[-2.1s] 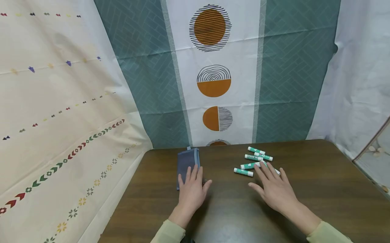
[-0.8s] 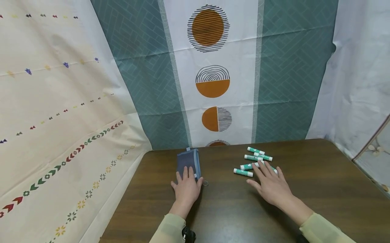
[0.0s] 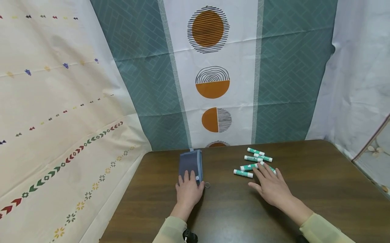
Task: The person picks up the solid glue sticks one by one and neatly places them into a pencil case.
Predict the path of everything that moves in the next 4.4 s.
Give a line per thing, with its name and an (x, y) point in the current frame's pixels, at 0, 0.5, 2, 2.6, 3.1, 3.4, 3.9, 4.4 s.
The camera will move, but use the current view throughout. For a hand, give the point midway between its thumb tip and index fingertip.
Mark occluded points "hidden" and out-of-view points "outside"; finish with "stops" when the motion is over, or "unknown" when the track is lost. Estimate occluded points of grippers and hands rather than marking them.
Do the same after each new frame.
blue mesh zippered pencil case: (191, 169) (195, 169) (199, 170) (199, 170) (201, 170) (202, 170) stops
left hand: (196, 178) (199, 179) (203, 183) (205, 185) (207, 185) stops

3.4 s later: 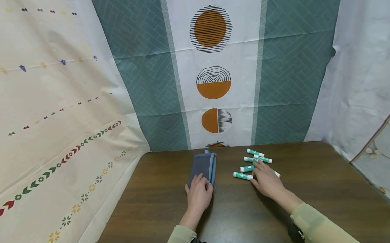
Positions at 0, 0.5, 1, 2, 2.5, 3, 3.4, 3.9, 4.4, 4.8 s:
green and white glue stick: (243, 175) (244, 176) (242, 177) (232, 176) (224, 177) (219, 179) (215, 180) (212, 181) (209, 181) (207, 181)
right hand: (251, 181) (251, 181) (250, 181) (239, 181) (232, 181) (226, 181) (222, 181) (218, 181) (215, 181) (213, 181)

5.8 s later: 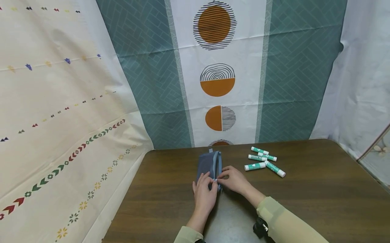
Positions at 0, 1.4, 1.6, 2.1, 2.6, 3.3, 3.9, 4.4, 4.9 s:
right hand: (216, 180) (237, 170) (242, 168) (258, 166) (271, 166) (280, 170) (281, 172) (282, 175) (282, 176)

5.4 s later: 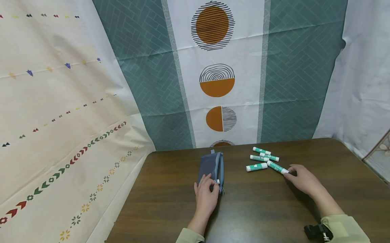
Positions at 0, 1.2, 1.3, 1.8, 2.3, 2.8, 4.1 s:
green and white glue stick: (277, 167) (273, 163) (270, 162) (260, 162) (245, 164) (236, 166) (220, 175)
right hand: (286, 175) (282, 169) (280, 169) (268, 167) (252, 170) (243, 171) (227, 176)

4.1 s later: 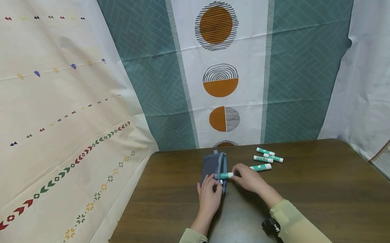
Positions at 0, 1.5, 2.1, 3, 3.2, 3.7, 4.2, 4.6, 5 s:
green and white glue stick: (224, 175) (218, 180) (217, 179) stops
right hand: (231, 177) (224, 181) (224, 181) (221, 181) (221, 180) (226, 177) (236, 172) (248, 169) (257, 167)

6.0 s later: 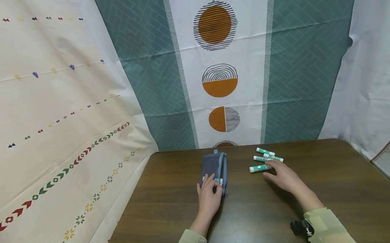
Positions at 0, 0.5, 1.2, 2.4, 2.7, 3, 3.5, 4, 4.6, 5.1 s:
green and white glue stick: (260, 168) (260, 167) (260, 166) (259, 166) (259, 166) (259, 167) (257, 163) (252, 162) (246, 165) (238, 168)
right hand: (263, 170) (264, 170) (268, 174) (266, 174) (266, 174) (267, 172) (266, 168) (261, 168) (254, 170) (245, 172)

